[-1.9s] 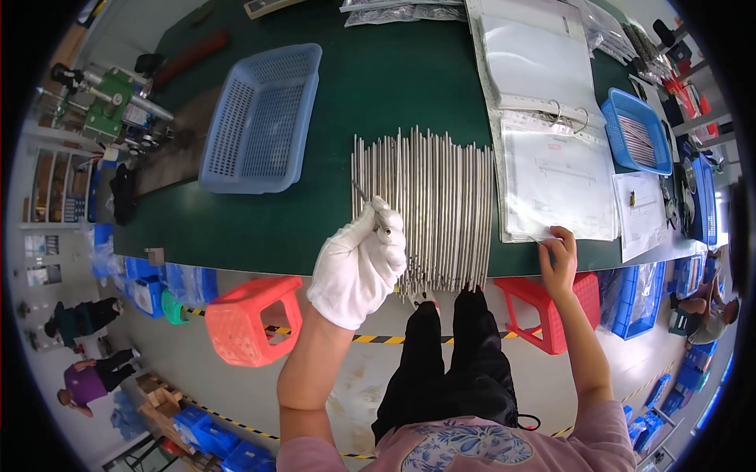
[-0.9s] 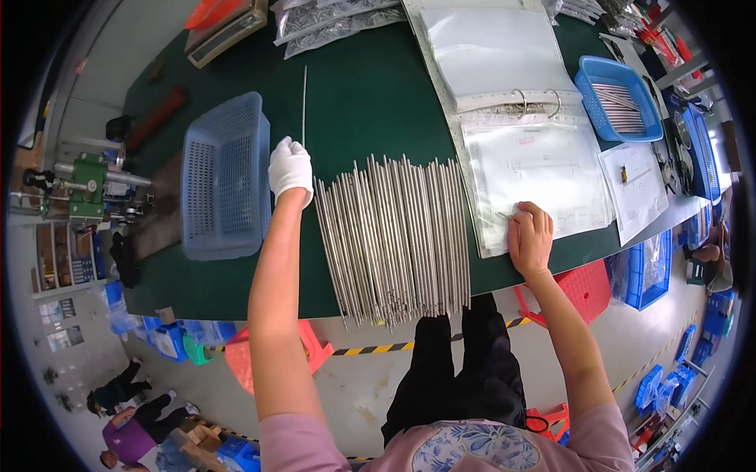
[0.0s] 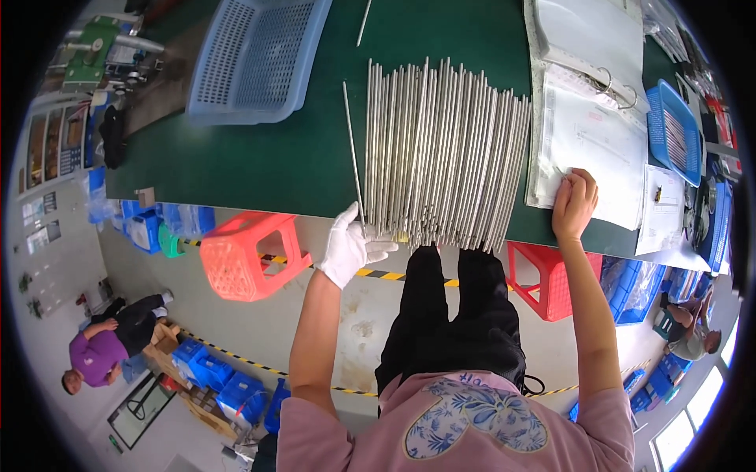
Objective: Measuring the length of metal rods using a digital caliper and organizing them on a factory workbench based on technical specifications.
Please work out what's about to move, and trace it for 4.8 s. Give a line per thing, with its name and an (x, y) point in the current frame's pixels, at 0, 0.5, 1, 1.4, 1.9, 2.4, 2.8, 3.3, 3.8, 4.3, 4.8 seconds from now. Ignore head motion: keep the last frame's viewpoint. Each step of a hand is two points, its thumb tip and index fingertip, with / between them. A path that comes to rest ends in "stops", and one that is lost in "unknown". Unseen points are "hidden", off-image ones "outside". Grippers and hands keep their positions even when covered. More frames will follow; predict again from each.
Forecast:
bundle of metal rods: hidden hidden hidden hidden hidden hidden (368, 136) (367, 137) (369, 140) (374, 157) (321, 171)
small metal pin gauge: hidden hidden hidden hidden hidden hidden (445, 384) (362, 391) (336, 378) (340, 369) (366, 352)
left hand: (356, 201)/(386, 217) (348, 205)/(374, 228) (310, 212)/(347, 223) (334, 236)/(337, 244) (397, 288)/(403, 279) (342, 171)/(373, 170) (359, 177)/(381, 176) (362, 160)/(379, 166) (358, 160)/(374, 167) (384, 179)/(393, 188) (365, 191)/(339, 178)
right hand: (565, 181)/(568, 176) (561, 184)/(564, 177) (533, 179)/(536, 172) (539, 201)/(543, 198) (561, 355)/(570, 347) (519, 371)/(522, 367) (456, 388)/(458, 384) (369, 396)/(372, 394) (340, 383)/(343, 382) (340, 374)/(347, 373) (374, 358)/(384, 353)

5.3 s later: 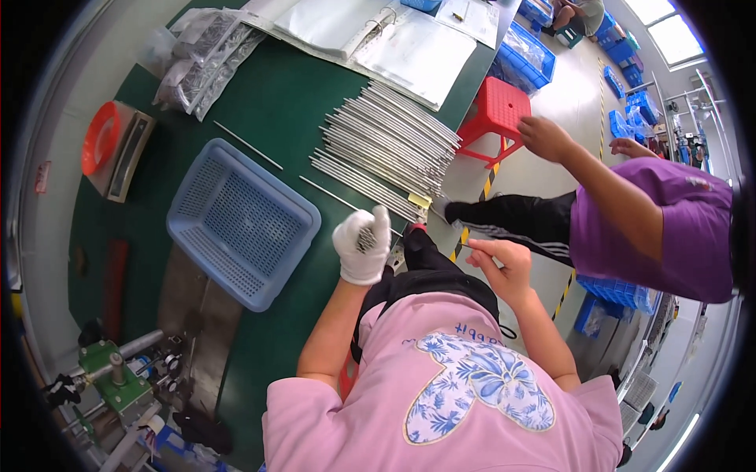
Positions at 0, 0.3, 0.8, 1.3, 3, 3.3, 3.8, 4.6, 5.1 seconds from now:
bundle of metal rods: (366, 238) (358, 236) (384, 234) (389, 231) (392, 228) stops
small metal pin gauge: (464, 244) (427, 244) (383, 228) hidden hidden (394, 226) (395, 231) stops
left hand: (383, 208)/(371, 227) (382, 209)/(368, 231) (406, 226)/(401, 226) (409, 225)/(403, 223) (415, 225)/(406, 222) (413, 222)/(404, 221) (417, 225)/(406, 221) (415, 217)/(404, 222) (417, 216)/(404, 225)
right hand: (475, 251)/(470, 242) (445, 259)/(436, 247) (397, 226)/(392, 219) (392, 228)/(388, 221) (406, 225)/(398, 223) (409, 225)/(405, 220) (411, 228)/(408, 222) (406, 232)/(401, 224) (401, 234)/(400, 225)

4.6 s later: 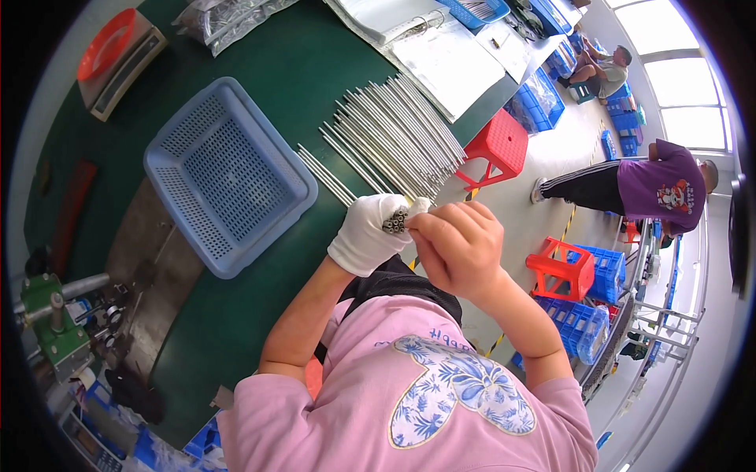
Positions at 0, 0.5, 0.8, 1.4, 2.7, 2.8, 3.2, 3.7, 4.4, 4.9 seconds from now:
bundle of metal rods: (395, 222) (397, 222) (397, 222) (399, 222) (400, 223) (401, 222) (400, 223) (399, 224) (403, 221) (412, 219)
left hand: (420, 218)/(407, 220) (423, 218)/(406, 224) (424, 216)/(406, 222) (424, 217)/(404, 222) (427, 222)/(409, 222) (424, 221)/(411, 221) (424, 220)/(413, 222) (425, 224)/(413, 220) (428, 215)/(402, 224) (437, 206)/(417, 220)

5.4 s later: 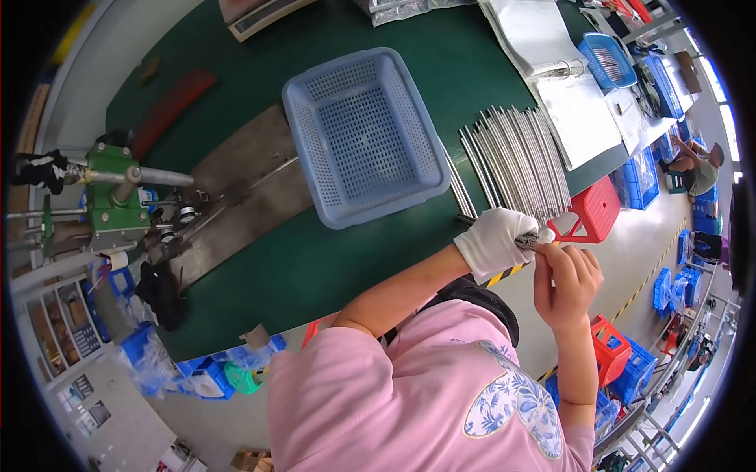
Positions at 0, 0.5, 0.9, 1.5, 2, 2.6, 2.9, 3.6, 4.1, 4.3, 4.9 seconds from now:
bundle of metal rods: (527, 240) (504, 239) (472, 195) (510, 204) (509, 207) (505, 208) (484, 225) (453, 249) (435, 248) (427, 248) (475, 248)
small metal pin gauge: (528, 247) (539, 246) (564, 262) (571, 299) (565, 298) (556, 293) (555, 299) hidden hidden hidden hidden
left hand: (542, 239)/(523, 243) (521, 239)/(506, 240) (503, 187)/(488, 209) (522, 132)/(491, 168) (524, 142)/(490, 175) (519, 141)/(485, 177) unknown
right hand: (540, 254)/(540, 248) (551, 252)/(555, 249) (570, 270)/(576, 267) (565, 312)/(587, 310) (560, 311)/(580, 308) (555, 307)/(571, 303) (554, 309)/(570, 306) (487, 293)/(495, 292) (465, 257)/(471, 254) (465, 259)/(471, 254) (501, 273)/(503, 261)

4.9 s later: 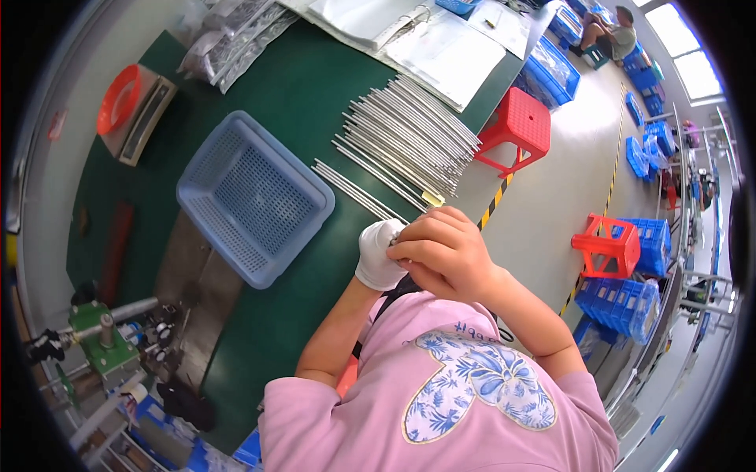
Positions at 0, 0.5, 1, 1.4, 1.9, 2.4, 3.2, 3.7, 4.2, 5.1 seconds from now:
bundle of metal rods: (396, 240) (414, 249) (412, 246) (416, 240) (416, 236) stops
small metal pin gauge: hidden (414, 245) (401, 236) (406, 232) (412, 225) (411, 226) (415, 233) (412, 236) (414, 233) hidden
left hand: (424, 245)/(410, 240) (434, 241)/(420, 242) (427, 238)/(415, 236) (427, 234)/(416, 224) (432, 220)/(416, 224) (434, 220)/(416, 224) (435, 218)/(416, 227) (435, 217)/(414, 228) (433, 220)/(416, 228) (438, 225)/(421, 223)
right hand: (407, 258)/(395, 249) (429, 246)/(422, 240) (420, 241)/(412, 235) (418, 234)/(414, 227) (427, 224)/(424, 219) (425, 222)/(425, 216) (429, 230)/(428, 224) (425, 238)/(423, 230) (425, 237)/(422, 227) unknown

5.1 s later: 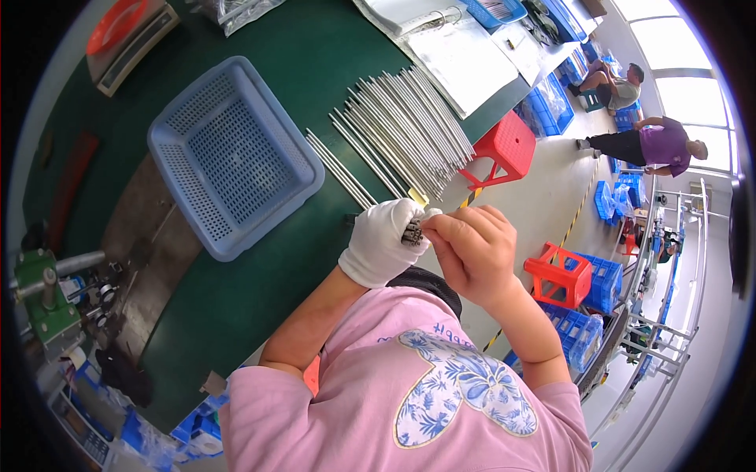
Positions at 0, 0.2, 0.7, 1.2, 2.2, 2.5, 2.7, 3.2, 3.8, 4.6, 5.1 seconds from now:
bundle of metal rods: (412, 232) (414, 235) (412, 235) (413, 236) (394, 221) (384, 229) (367, 230) (373, 236) (398, 241) (397, 233) (397, 231)
small metal pin gauge: hidden hidden (424, 233) hidden hidden hidden hidden (414, 193) (415, 207) (416, 227) (408, 230)
single thin metal rod: hidden hidden hidden hidden (480, 244) (535, 155) (333, 152) (282, 171) stops
left hand: (431, 226)/(415, 221) (433, 225)/(415, 223) (431, 225)/(414, 225) (429, 232)/(415, 221) (413, 212)/(393, 215) (405, 212)/(384, 222) (387, 208)/(371, 220) (392, 214)/(376, 225) (411, 233)/(400, 227) (416, 214)/(395, 223) (415, 222)/(400, 221)

